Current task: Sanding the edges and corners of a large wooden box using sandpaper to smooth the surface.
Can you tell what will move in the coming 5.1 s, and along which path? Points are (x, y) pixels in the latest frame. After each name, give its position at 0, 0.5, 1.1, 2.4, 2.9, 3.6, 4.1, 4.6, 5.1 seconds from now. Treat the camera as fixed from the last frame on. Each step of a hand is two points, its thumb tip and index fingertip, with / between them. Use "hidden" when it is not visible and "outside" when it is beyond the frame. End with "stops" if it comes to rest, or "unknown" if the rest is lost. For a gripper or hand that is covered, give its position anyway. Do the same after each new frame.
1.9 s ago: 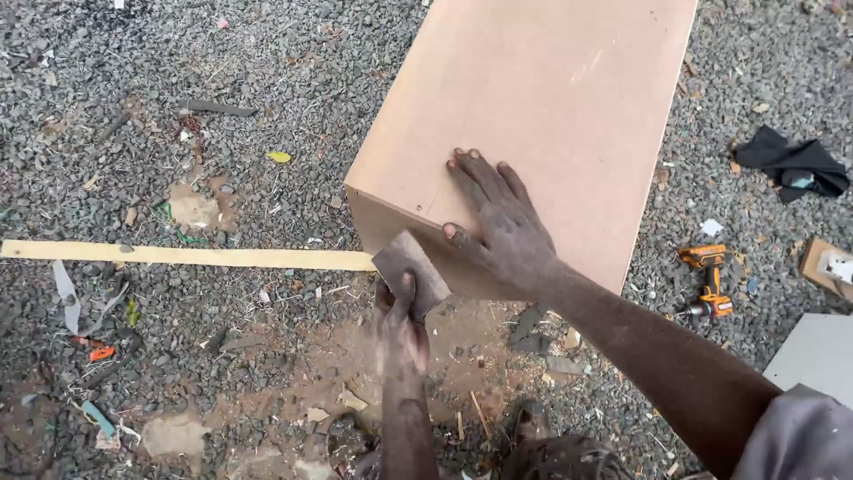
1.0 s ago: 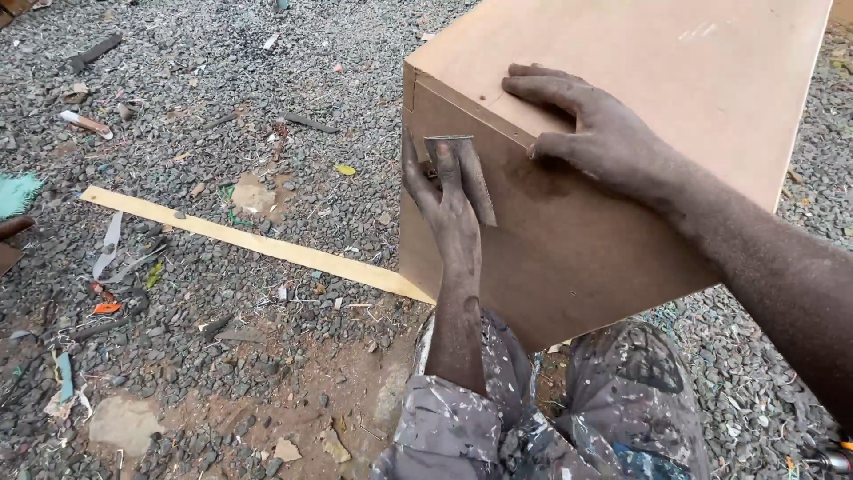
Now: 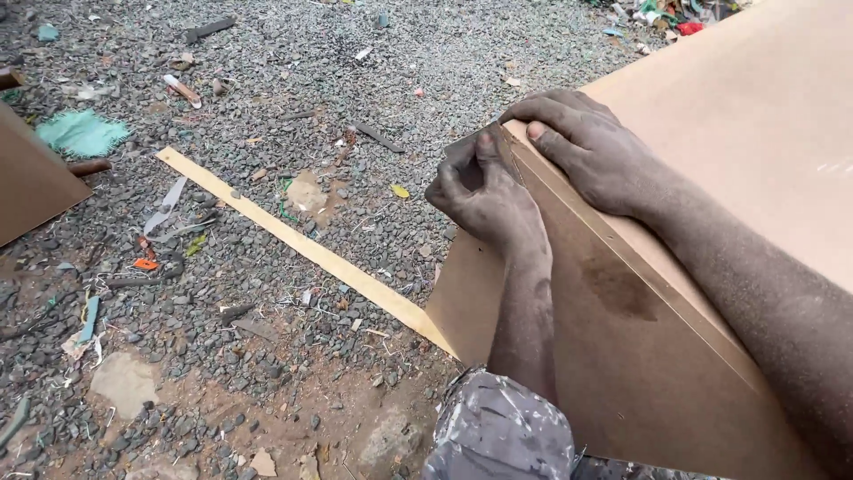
folded brown sandpaper: (476, 151) (584, 245) (532, 185) (503, 105) (644, 184) (798, 320) (544, 179) (718, 206) outside
left hand: (499, 148)/(486, 151) (558, 192)/(520, 181) (542, 176)/(477, 158) (517, 103)/(495, 77) (656, 215)/(670, 171) (784, 347)/(808, 298) (591, 191)/(508, 142) (790, 278)/(718, 129) outside
right hand: (540, 119)/(519, 109) (539, 102)/(514, 93) (537, 101)/(510, 96) (632, 45)/(568, 46) outside/(808, 181) outside outside/(807, 216) outside/(814, 219) outside

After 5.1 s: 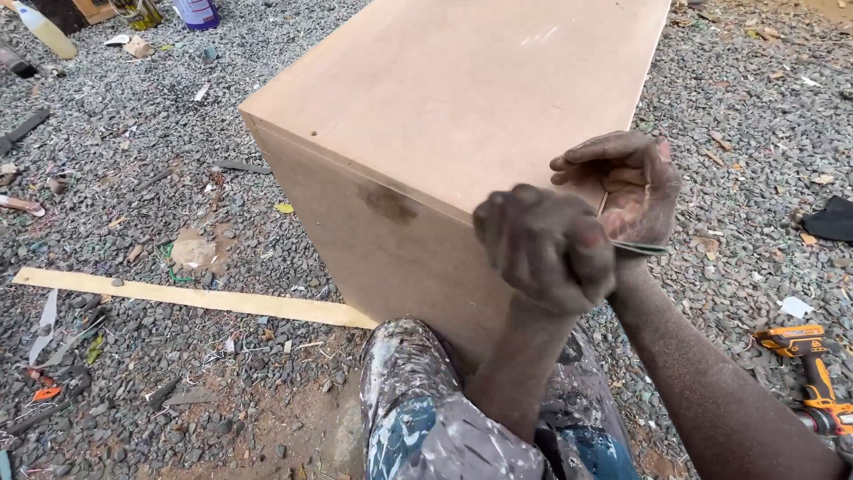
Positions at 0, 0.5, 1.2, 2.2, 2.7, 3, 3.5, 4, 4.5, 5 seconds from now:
folded brown sandpaper: (629, 248) (443, 148) (544, 203) (625, 228) (468, 159) (490, 181) (643, 233) (448, 160) (635, 253) (457, 173)
left hand: (524, 207)/(533, 197) (408, 164)/(425, 159) (489, 205)/(498, 184) (501, 212)/(503, 182) (418, 149)/(431, 134) (422, 151)/(444, 154) (499, 205)/(510, 195) (415, 152)/(425, 138) (499, 215)/(504, 189) (432, 164)/(441, 151)
right hand: (663, 155)/(594, 155) (690, 183)/(598, 173) (676, 200)/(610, 180) (648, 190)/(578, 184) (650, 188)/(580, 185) (641, 197)/(576, 196) (655, 198)/(582, 200) (660, 211)/(590, 208) (650, 214)/(585, 213) (638, 216)/(573, 219)

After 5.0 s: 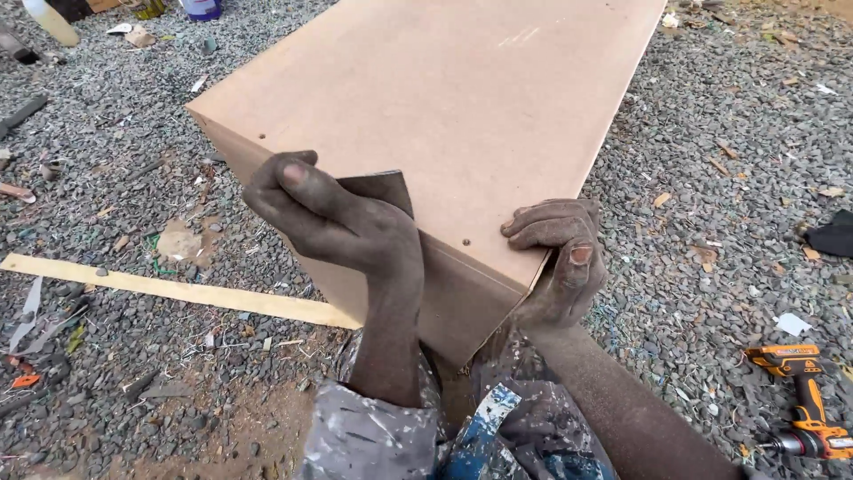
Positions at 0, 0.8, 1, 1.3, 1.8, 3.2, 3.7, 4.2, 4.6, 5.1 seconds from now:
folded brown sandpaper: (380, 192) (540, 270) (438, 207) (375, 203) (257, 249) (438, 306) (425, 289) (503, 352) (447, 302) (485, 324)
left hand: (346, 184)/(365, 167) (396, 196)/(414, 187) (402, 206)/(416, 191) (345, 182)/(363, 172) (143, 249)/(180, 218) (411, 276)/(382, 270) (416, 285)/(376, 276) (466, 318)/(395, 288) (430, 278)/(373, 269) (459, 307)/(428, 291)
right hand: (583, 241)/(523, 240) (562, 265)/(518, 280) (577, 260)/(521, 242) (597, 259)/(525, 242) (474, 264)/(497, 232) (388, 214)/(391, 182) (395, 211)/(384, 183) (398, 196)/(387, 168) (400, 197)/(385, 173) (405, 213)/(394, 172)

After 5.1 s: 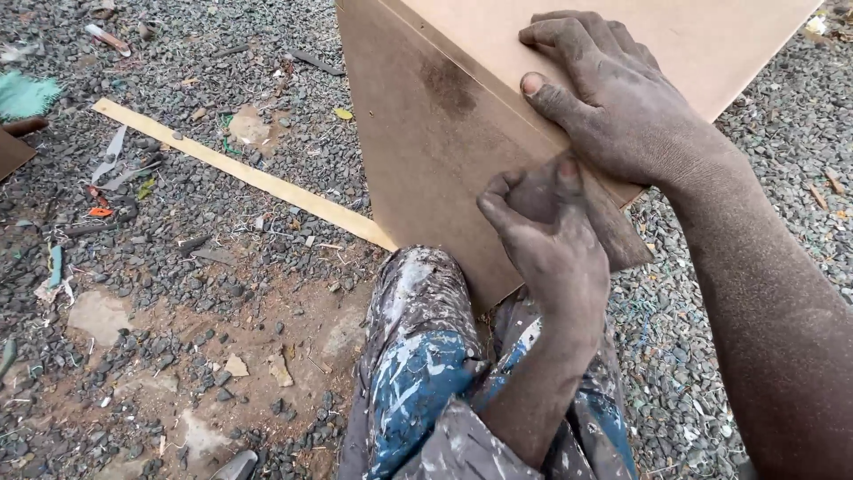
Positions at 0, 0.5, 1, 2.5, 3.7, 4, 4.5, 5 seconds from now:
folded brown sandpaper: (581, 213) (551, 184) (582, 225) (539, 186) (592, 227) (606, 248) (543, 174) (591, 222)
left hand: (574, 177)/(524, 179) (554, 157)/(513, 154) (564, 179)/(519, 177) (552, 154)/(506, 153) (586, 173)/(542, 172) (593, 192)/(551, 181) (537, 148)/(503, 154) (589, 167)/(544, 160)
right hand: (543, 79)/(538, 42) (569, 65)/(543, 56) (552, 62)/(534, 40) (572, 73)/(553, 58) (577, 55)/(559, 44) (576, 59)/(557, 50) (576, 68)/(561, 56) (584, 42)/(562, 36)

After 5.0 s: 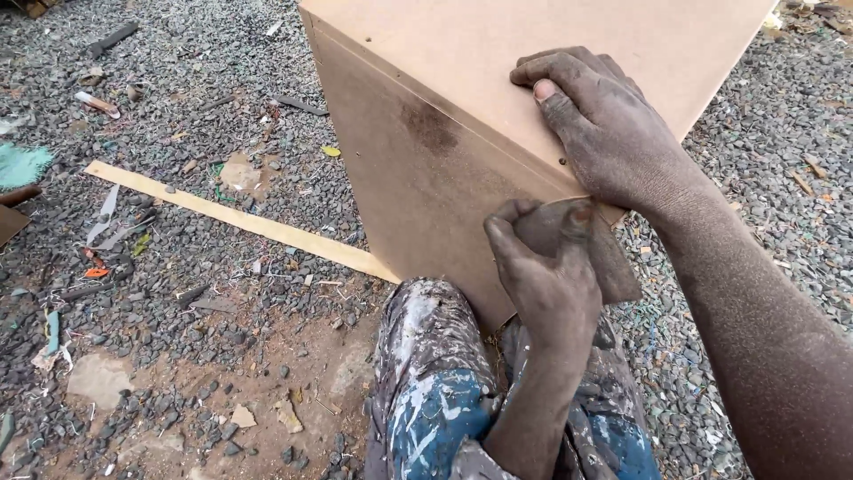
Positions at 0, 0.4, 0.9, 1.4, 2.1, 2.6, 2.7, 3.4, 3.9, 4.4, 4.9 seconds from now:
folded brown sandpaper: (577, 247) (410, 45) (371, 29) (326, 64) (426, 135) (409, 133) (362, 104) (351, 90) (420, 146) (361, 86) (307, 45)
left hand: (567, 194)/(524, 188) (412, 14)/outside (374, 21)/outside (300, 32)/(275, 33) (427, 118)/(412, 118) (407, 112)/(383, 110) (367, 87)/(359, 91) (358, 74)/(351, 81) (402, 112)/(394, 119) (353, 60)/(340, 63) (296, 27)/(300, 33)
right hand: (546, 77)/(526, 72) (603, 42)/(564, 42) (591, 18)/(543, 53) (445, 118)/(461, 44) (377, 37)/(373, 8) (378, 14)/(364, 15) (385, 23)/(371, 26) (381, 27)/(369, 22) (366, 13)/(354, 3) (370, 20)/(351, 2) (346, 11)/outside

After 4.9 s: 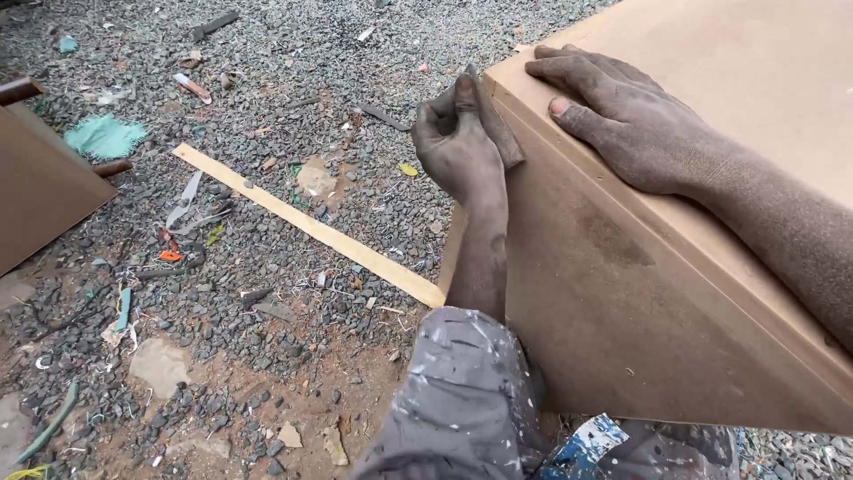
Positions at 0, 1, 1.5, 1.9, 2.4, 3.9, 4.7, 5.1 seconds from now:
folded brown sandpaper: (480, 120) (466, 171) (495, 154) (484, 145) (523, 136) (563, 168) (566, 178) (578, 178)
left hand: (476, 102)/(474, 105) (441, 139)/(431, 141) (473, 126)/(454, 114) (476, 140)/(427, 121) (540, 159)/(508, 117) (601, 171)/(523, 115) (635, 208)/(535, 143) (623, 188)/(537, 120)
right hand: (559, 108)/(540, 69) (553, 155)/(544, 68) (526, 105)/(516, 54) (547, 120)/(505, 46) (527, 66)/(498, 53) (532, 59)/(505, 60) (518, 68)/(493, 71) (522, 48)/(498, 55)

